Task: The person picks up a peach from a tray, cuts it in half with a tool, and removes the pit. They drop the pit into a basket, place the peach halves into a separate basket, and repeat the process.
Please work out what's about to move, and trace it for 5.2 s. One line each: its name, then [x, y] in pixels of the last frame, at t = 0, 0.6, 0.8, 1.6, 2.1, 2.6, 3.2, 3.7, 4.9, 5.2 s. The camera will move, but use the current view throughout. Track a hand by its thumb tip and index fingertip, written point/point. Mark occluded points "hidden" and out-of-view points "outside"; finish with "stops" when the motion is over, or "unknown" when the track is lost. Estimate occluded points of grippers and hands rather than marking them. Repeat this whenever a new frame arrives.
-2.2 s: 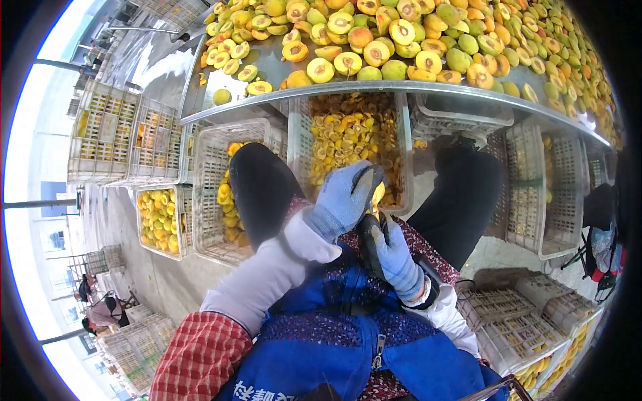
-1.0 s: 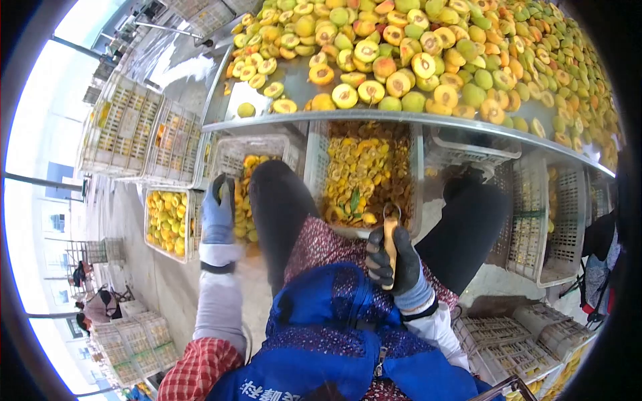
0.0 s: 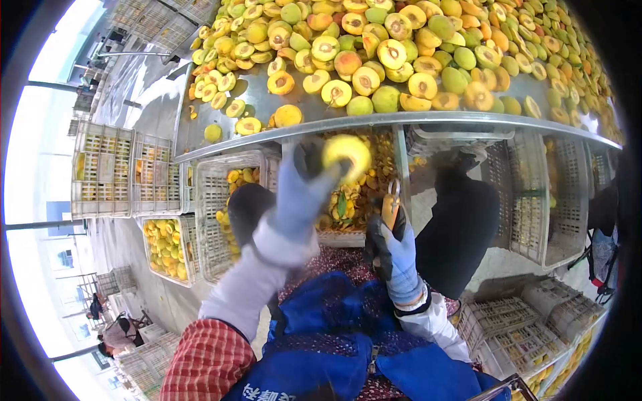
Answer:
wooden-handled pitting tool: [390, 209] [355, 251] [346, 261] [359, 268] [359, 269] [360, 279] [354, 291] [341, 265] [367, 225] [383, 213]
yellow-green peach half: [346, 158] [327, 239] [338, 245] [347, 246] [345, 250] [357, 250] [355, 249] [318, 249] hidden hidden
orange peach half: [288, 116] [288, 116] [288, 116] [288, 116] [288, 116] [288, 116] [288, 116] [288, 116] [288, 111] [314, 140]
left hand: [341, 161]/[329, 143] [310, 218]/[331, 212] [326, 232]/[337, 223] [349, 238]/[351, 232] [344, 242]/[349, 233] [358, 241]/[368, 235] [337, 224]/[349, 225] [297, 238]/[315, 224] [290, 123]/[274, 113] [312, 145]/[307, 116]
right hand: [379, 219]/[378, 207] [357, 264]/[360, 245] [346, 280]/[354, 256] [352, 284]/[360, 262] [350, 286]/[359, 262] [370, 274]/[356, 291] [372, 272]/[345, 293] [328, 280]/[335, 249] [358, 232]/[357, 234] [386, 207]/[372, 211]

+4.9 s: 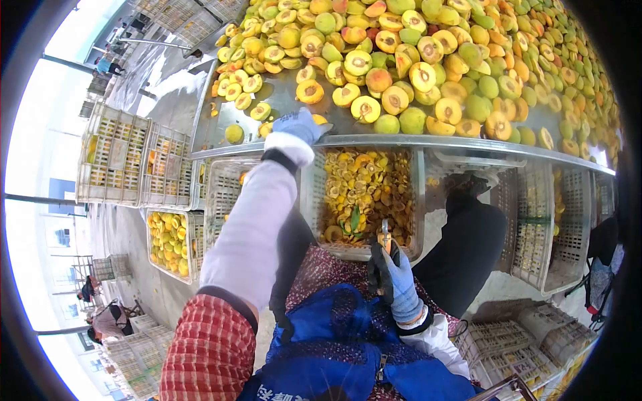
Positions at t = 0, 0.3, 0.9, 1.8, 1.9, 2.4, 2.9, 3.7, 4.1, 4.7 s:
wooden-handled pitting tool: [386, 242] [405, 231] [377, 251] [376, 267] [376, 266] [373, 274] [380, 272] [410, 271] [379, 269] [372, 278]
orange peach half: [316, 121] [347, 152] [364, 236] [367, 256] [369, 260] [371, 257] [376, 261] [364, 251] [349, 263] [364, 268]
left hand: [318, 133]/[303, 121] [346, 159]/[340, 130] [347, 224]/[360, 206] [354, 240]/[369, 228] [356, 247]/[371, 231] [361, 251]/[368, 233] [369, 260]/[374, 237] [348, 229]/[373, 229] [358, 267]/[358, 236] [364, 273]/[366, 250]
right hand: [378, 248]/[375, 250] [409, 226]/[394, 229] [374, 267]/[382, 247] [372, 287]/[385, 263] [370, 286]/[384, 263] [366, 292]/[379, 265] [369, 289]/[384, 265] [415, 260]/[403, 283] [382, 284]/[385, 261] [376, 294]/[379, 269]

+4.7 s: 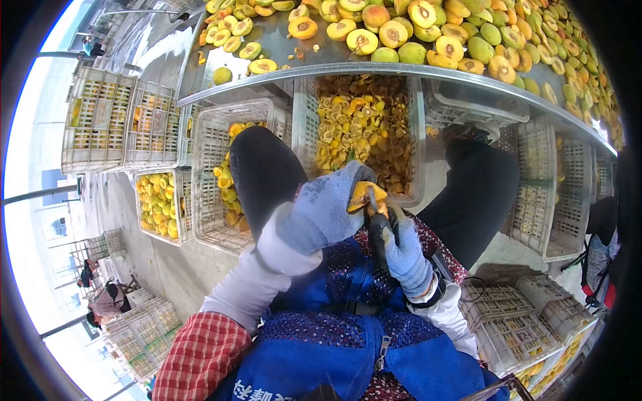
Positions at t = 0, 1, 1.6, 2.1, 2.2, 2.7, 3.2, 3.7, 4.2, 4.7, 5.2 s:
wooden-handled pitting tool: [376, 209] [366, 210] [395, 192] [388, 181] [390, 175] [364, 160] [367, 194] [371, 216] [376, 221] [387, 211] [391, 187]
orange peach half: [366, 196] [356, 192] [213, 154] hidden hidden hidden hidden hidden hidden hidden hidden
pale yellow peach half: [263, 66] [263, 66] [263, 66] [264, 64] [276, 61] [342, 144] [357, 176] [368, 178] [378, 188] [292, 176] hidden
left hand: [366, 205]/[368, 177] [356, 201]/[358, 171] [228, 155]/[212, 143] [272, 68]/[257, 61] [280, 63]/[269, 54] [338, 123]/[349, 123] [351, 159]/[361, 157] [366, 172]/[377, 159] [376, 188]/[389, 174] [263, 154]/[287, 151] [241, 49]/[227, 50]
right hand: [381, 229]/[384, 197] [378, 210]/[362, 225] [407, 184]/[385, 204] [397, 168]/[377, 187] [400, 165]/[380, 182] [366, 179]/[376, 149] [363, 216]/[373, 184] [382, 209]/[362, 224] [392, 209]/[375, 237] [408, 190]/[379, 202] [403, 172]/[380, 186]

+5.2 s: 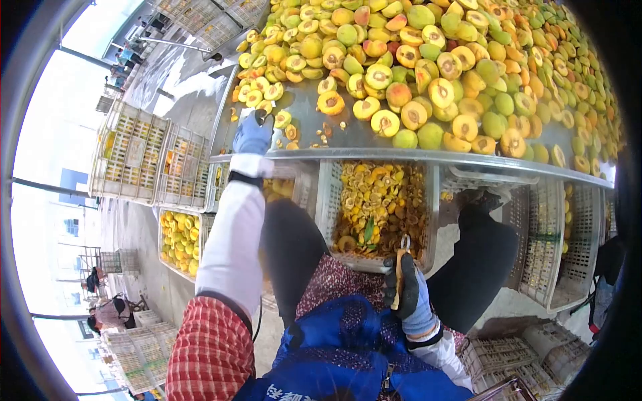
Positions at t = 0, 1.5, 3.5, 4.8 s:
wooden-handled pitting tool: [400, 268] [389, 282] [396, 282] [387, 237]
small yellow-green peach half: [282, 119] [390, 264] [308, 238] hidden
orange peach half with red center: [330, 103] [330, 103] [330, 103] [352, 228]
left hand: [274, 121]/[261, 118] [379, 260]/[390, 248] [292, 227]/[306, 216] [345, 218]/[352, 215]
right hand: [411, 256]/[391, 265] [380, 299]/[397, 270] [409, 270]/[391, 283] [391, 244]/[379, 247]

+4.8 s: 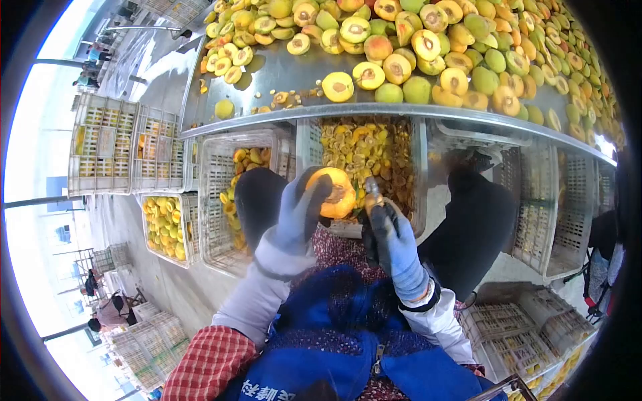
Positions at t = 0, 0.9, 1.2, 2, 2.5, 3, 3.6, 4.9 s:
wooden-handled pitting tool: [373, 200] [366, 247] [365, 247] [368, 252] [371, 252] [389, 247] [385, 248] [370, 222]
orange peach half with red center: [332, 192] [363, 238] [368, 242] [330, 248] [347, 256] [369, 244] [353, 232] hidden
yellow peach half: [338, 86] [338, 86] [338, 86] [338, 86] [338, 86] [338, 86] [338, 86] [363, 204]
left hand: [324, 181]/[332, 178] [349, 220]/[355, 207] [361, 219]/[368, 210] [323, 215]/[337, 204] [339, 228]/[354, 209] [349, 210]/[367, 190] [321, 196]/[354, 184] [348, 186]/[358, 181]
right hand: [379, 208]/[365, 212] [356, 270]/[371, 240] [362, 266]/[353, 252] [368, 269]/[373, 249] [372, 271]/[381, 245] [385, 271]/[393, 247] [384, 266]/[386, 246] [374, 242]/[380, 219]

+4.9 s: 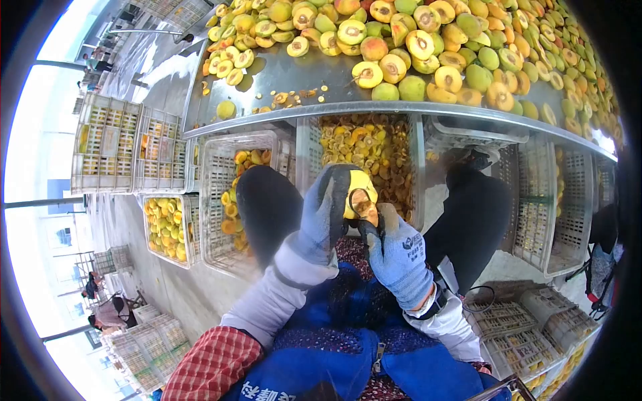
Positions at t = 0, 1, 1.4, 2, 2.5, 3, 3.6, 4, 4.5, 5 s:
wooden-handled pitting tool: [367, 213] hidden hidden hidden [382, 244] [377, 251] [379, 249] [381, 249] [384, 257] [381, 254]
yellow peach half: [359, 192] [362, 232] [335, 231] [325, 242] [361, 233] [365, 242] [372, 242] [377, 234] [389, 237] [227, 205]
left hand: [345, 177]/[355, 173] [375, 224]/[373, 207] [364, 217]/[362, 202] [358, 224]/[356, 208] [382, 226]/[380, 219] [380, 228]/[383, 221] [378, 228]/[386, 217] [392, 226]/[391, 218] [382, 208]/[390, 211] [220, 199]/[221, 187]
right hand: [371, 232]/[377, 209] [381, 256]/[375, 254] [375, 256]/[382, 234] [387, 245]/[393, 224] [379, 260]/[373, 253] [381, 258]/[369, 270] [375, 263]/[365, 257] [384, 256]/[369, 267] [399, 246]/[384, 272] [395, 241]/[374, 263]

